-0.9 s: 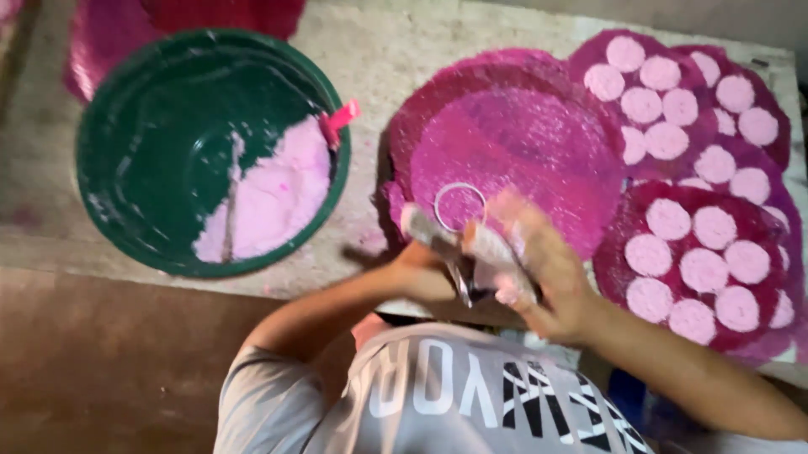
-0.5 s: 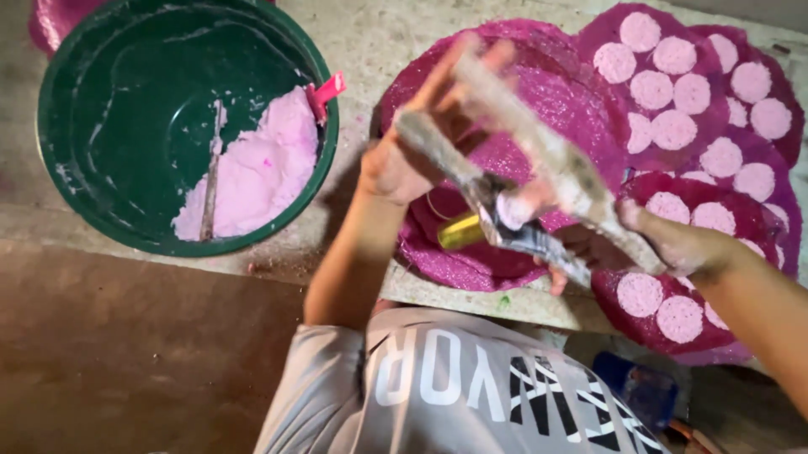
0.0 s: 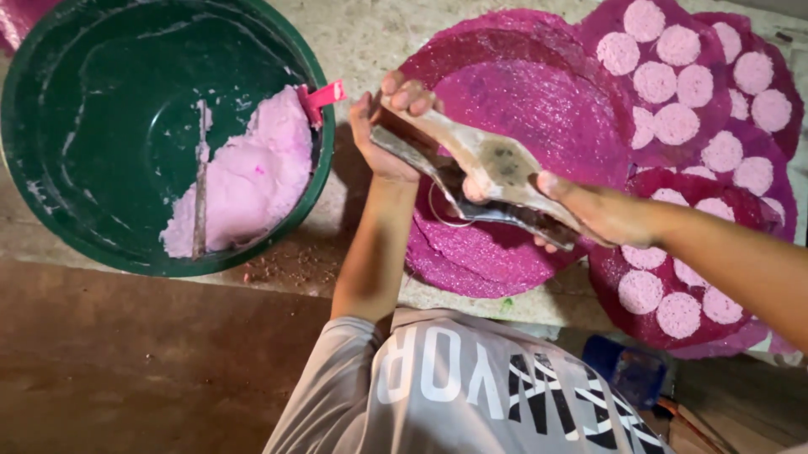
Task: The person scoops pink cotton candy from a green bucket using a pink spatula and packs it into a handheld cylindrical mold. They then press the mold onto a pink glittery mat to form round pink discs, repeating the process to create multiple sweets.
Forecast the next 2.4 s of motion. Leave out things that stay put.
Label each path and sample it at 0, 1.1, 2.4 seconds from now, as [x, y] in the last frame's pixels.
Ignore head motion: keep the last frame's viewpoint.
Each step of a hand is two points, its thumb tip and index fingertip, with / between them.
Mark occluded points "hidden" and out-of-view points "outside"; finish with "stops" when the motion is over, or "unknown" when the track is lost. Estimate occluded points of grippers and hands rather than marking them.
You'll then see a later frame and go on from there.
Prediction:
handheld dough press with brass cylinder: [480, 180] [482, 180] [623, 164]
small white ring mold: [452, 203] [452, 203] [455, 171]
left hand: [363, 98]/[385, 94] [389, 100]/[407, 96] [447, 202]/[448, 121]
right hand: [544, 180]/[534, 230] [537, 182]/[540, 237] [675, 226]/[595, 215]

